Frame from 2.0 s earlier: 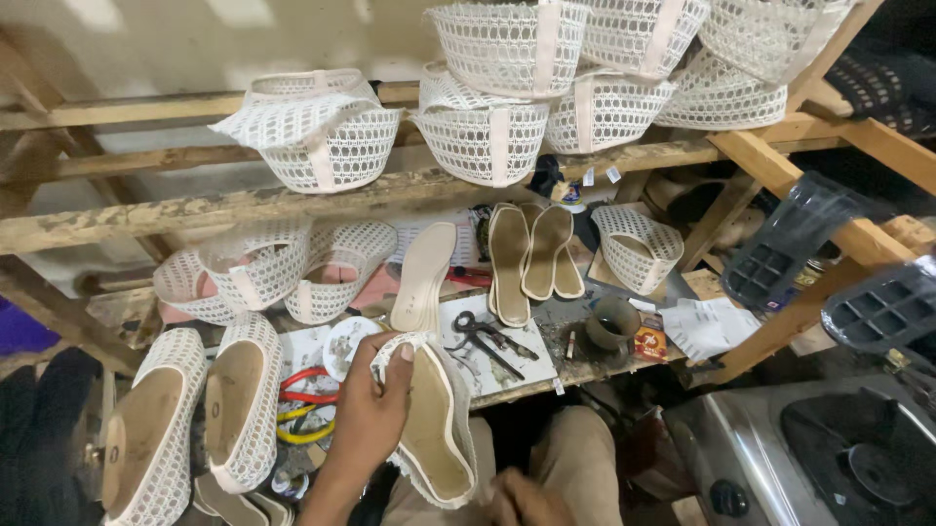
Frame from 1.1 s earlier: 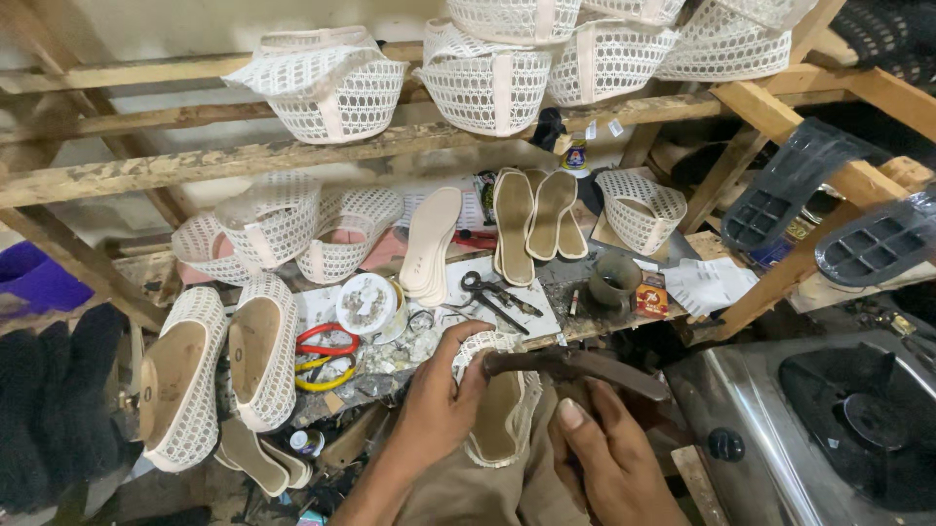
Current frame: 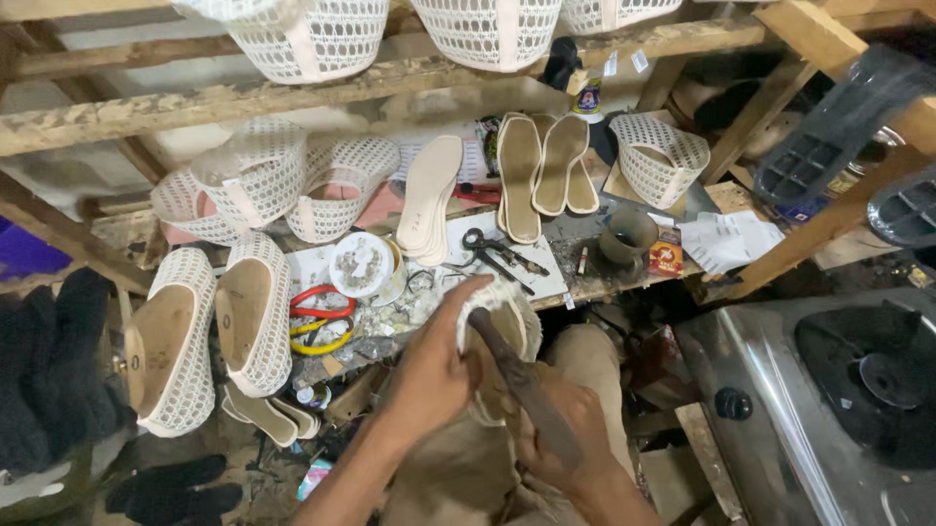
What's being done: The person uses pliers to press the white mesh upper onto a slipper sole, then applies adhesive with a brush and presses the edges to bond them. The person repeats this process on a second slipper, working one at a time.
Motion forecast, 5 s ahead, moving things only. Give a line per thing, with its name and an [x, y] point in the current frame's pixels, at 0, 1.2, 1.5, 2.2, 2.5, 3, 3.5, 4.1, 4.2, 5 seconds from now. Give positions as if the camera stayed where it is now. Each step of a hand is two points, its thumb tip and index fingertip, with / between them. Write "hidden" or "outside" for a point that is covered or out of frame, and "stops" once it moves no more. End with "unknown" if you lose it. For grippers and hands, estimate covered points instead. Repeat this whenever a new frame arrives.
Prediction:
white mesh slipper on a last: [497, 343] [481, 375] [481, 392] [494, 433] [509, 442] [511, 430] [532, 409] [481, 411] [475, 409] [450, 419]
cobbler's hammer: [529, 397] [444, 511] stops
left hand: [478, 351]/[479, 276] [414, 329]/[423, 311] [392, 329]/[418, 314] [460, 402]/[480, 387] [468, 403]/[488, 399] [465, 398]/[475, 407] [490, 374]/[489, 374] [524, 465]/[526, 450] [519, 465]/[522, 449] [469, 400]/[463, 349]
right hand: [516, 418]/[518, 391] [550, 410]/[552, 382] [626, 416]/[558, 390] [555, 452]/[556, 417] [557, 410]/[537, 402] [563, 402]/[555, 401] [587, 381]/[590, 350] [523, 404]/[512, 379] [520, 399]/[507, 371] [486, 376]/[459, 348]

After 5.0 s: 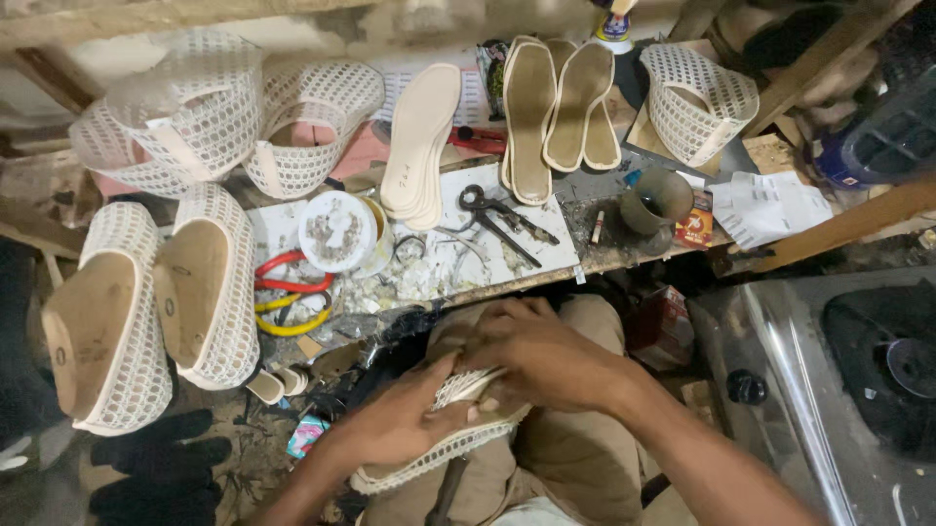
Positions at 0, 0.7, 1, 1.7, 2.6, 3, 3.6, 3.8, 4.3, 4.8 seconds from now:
white mesh slipper on a last: [446, 431] [447, 389] [457, 378] [447, 387] [448, 392] [443, 403] [436, 411] [436, 413] [416, 428] [452, 390]
black metal pincer pliers: [494, 221] [505, 215] [498, 344] [479, 374] [477, 377] [472, 383] [462, 391] [483, 393] [446, 460] [457, 444]
left hand: [469, 407]/[461, 342] [445, 388]/[431, 330] [451, 395]/[439, 326] [451, 407]/[436, 340] [448, 392]/[442, 331] [441, 363]/[437, 341] [436, 399]/[430, 338] [443, 383]/[426, 328] [352, 488]/[349, 429] [419, 448]/[404, 394]
right hand: [490, 385]/[459, 351] [520, 235]/[521, 232] [512, 360]/[496, 341] [510, 412]/[526, 406] [496, 400]/[497, 386] [501, 406]/[496, 392] [474, 418]/[479, 403] [478, 419]/[480, 408] [441, 478]/[442, 470] [453, 477]/[466, 468]

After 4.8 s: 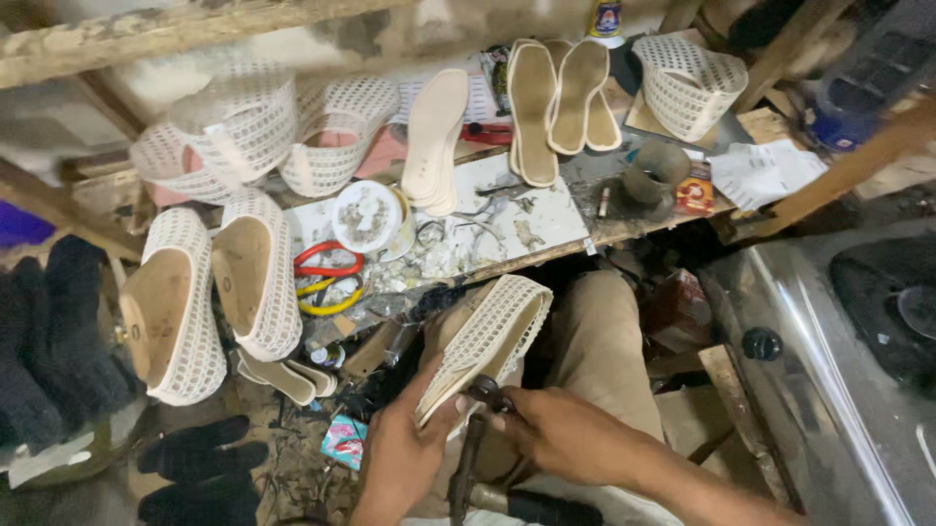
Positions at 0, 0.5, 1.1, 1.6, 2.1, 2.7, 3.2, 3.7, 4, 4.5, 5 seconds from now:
white mesh slipper on a last: [486, 351] [491, 349] [495, 347] [491, 350] [496, 352] [492, 352] [501, 363] [506, 346] [520, 345] [529, 392] [548, 341]
black metal pincer pliers: [494, 397] [479, 391] [476, 399] [481, 395] [484, 402] [483, 401] [522, 457] [538, 458] stops
left hand: [459, 403]/[441, 358] [460, 405]/[448, 356] [456, 399]/[464, 362] [458, 402]/[447, 355] [462, 379]/[453, 342] [450, 407]/[440, 351] [456, 403]/[451, 349] [475, 378]/[464, 334] [514, 399]/[486, 322] [510, 441]/[511, 361] [554, 399]/[533, 292]
right hand: [494, 423]/[504, 420] [506, 419]/[503, 397] [505, 424]/[500, 401] [491, 415]/[498, 409] [492, 421]/[491, 417] [500, 424]/[506, 409] [545, 441]/[556, 398] [535, 327]/[535, 275] [542, 353]/[547, 296] [559, 421]/[534, 381] [664, 369]/[642, 323]

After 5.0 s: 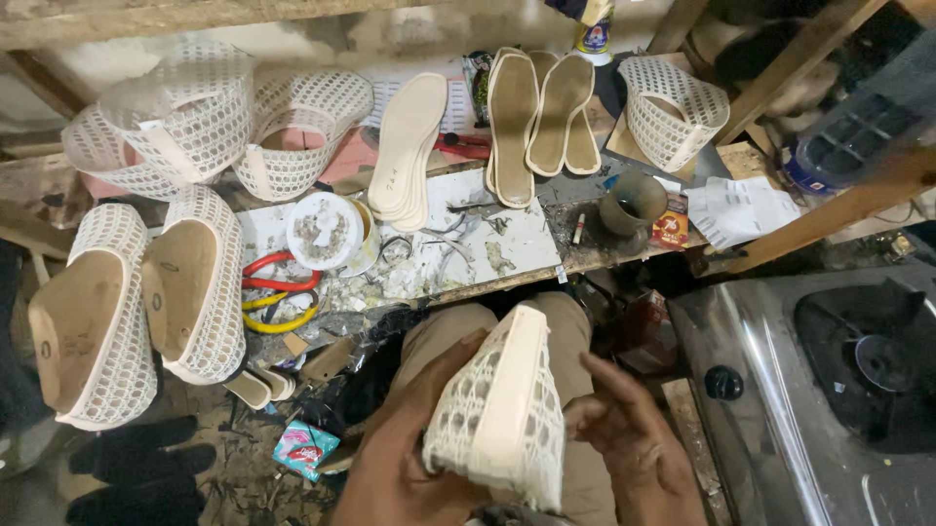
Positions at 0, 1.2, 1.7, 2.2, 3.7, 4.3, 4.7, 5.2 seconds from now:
white mesh slipper on a last: [500, 412] [593, 396] outside [557, 406] [569, 407] [557, 405] stops
black metal pincer pliers: [491, 502] [491, 502] [491, 502] hidden [606, 378] [596, 368] [594, 360] [600, 359]
left hand: [502, 477]/[488, 359] [523, 365]/[519, 344] [486, 363]/[497, 361] [570, 330]/[573, 292] [585, 339]/[594, 334] [575, 360]/[581, 330] [573, 368]/[581, 329] [580, 361]/[584, 328]
right hand: [624, 430]/[607, 370] [636, 476]/[658, 439] outside [606, 435]/[572, 425] [641, 436]/[639, 392] [630, 403]/[632, 376] [632, 412]/[627, 380] [633, 395]/[632, 372]

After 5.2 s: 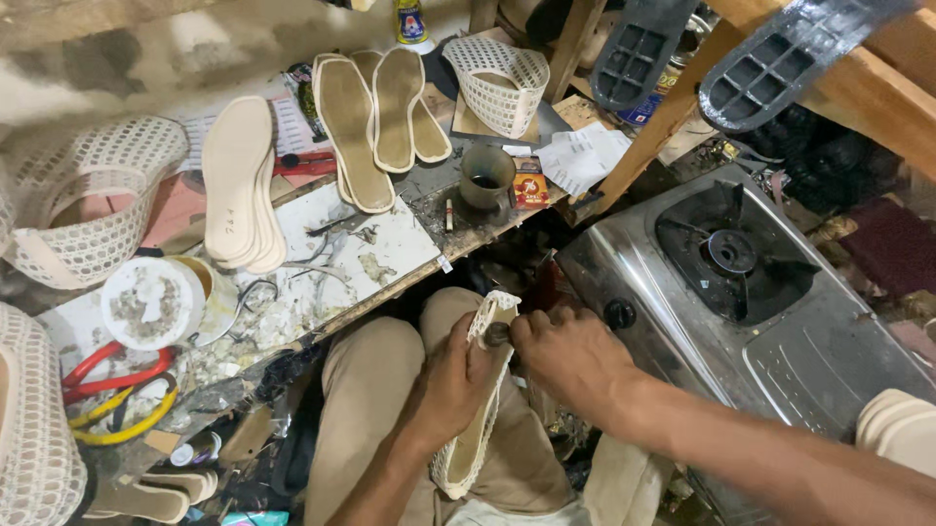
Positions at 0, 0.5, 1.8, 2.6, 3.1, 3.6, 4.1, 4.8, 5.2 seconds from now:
white mesh slipper on a last: [475, 394] [462, 397] [475, 409] [479, 412] [468, 418] [468, 419] [474, 426] [460, 423] [408, 370]
black metal pincer pliers: [502, 335] [480, 338] [499, 301] [512, 349] [495, 348] [498, 349] [509, 360] [523, 380] [489, 382]
left hand: [483, 343]/[479, 310] [457, 326]/[471, 303] [474, 350]/[476, 311] [488, 361]/[486, 318] [472, 335]/[483, 317] [469, 337]/[478, 322] [477, 341]/[482, 331] [465, 347]/[463, 339] [403, 367]/[393, 319]
right hand: [540, 357]/[533, 336] [524, 354]/[506, 333] [502, 334]/[509, 314] [549, 379]/[542, 349] [537, 380]/[527, 353] [537, 386]/[529, 366] [541, 388]/[531, 369] [497, 401]/[501, 383] [429, 388]/[442, 377]

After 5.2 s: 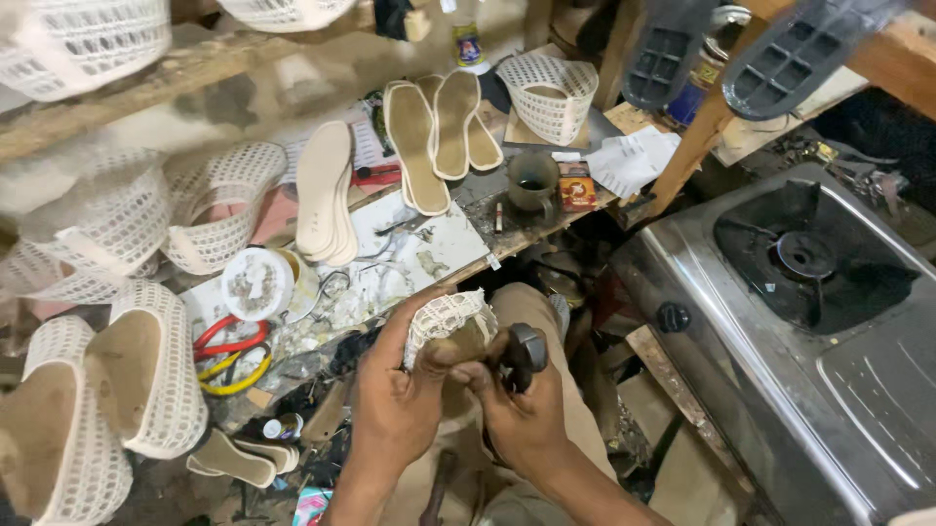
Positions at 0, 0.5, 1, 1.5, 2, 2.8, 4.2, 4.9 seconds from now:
white mesh slipper on a last: [450, 343] [430, 404] [468, 450] [409, 448] [410, 439] [400, 411] [382, 399] [387, 396]
black metal pincer pliers: [522, 358] [517, 389] [568, 440] [476, 466] [451, 452] [436, 424] [395, 389] [399, 383]
left hand: [446, 338]/[440, 300] [432, 412]/[421, 365] [510, 482]/[487, 427] [420, 491]/[401, 419] [416, 469]/[417, 398] [404, 441]/[401, 380] [364, 361]/[390, 348] [365, 370]/[395, 344]
right hand: [474, 368]/[486, 359] [475, 402]/[469, 398] [518, 458]/[521, 463] [493, 510]/[478, 452] [521, 510]/[508, 455] [508, 485]/[478, 439] [442, 430]/[423, 381] [421, 430]/[426, 402]

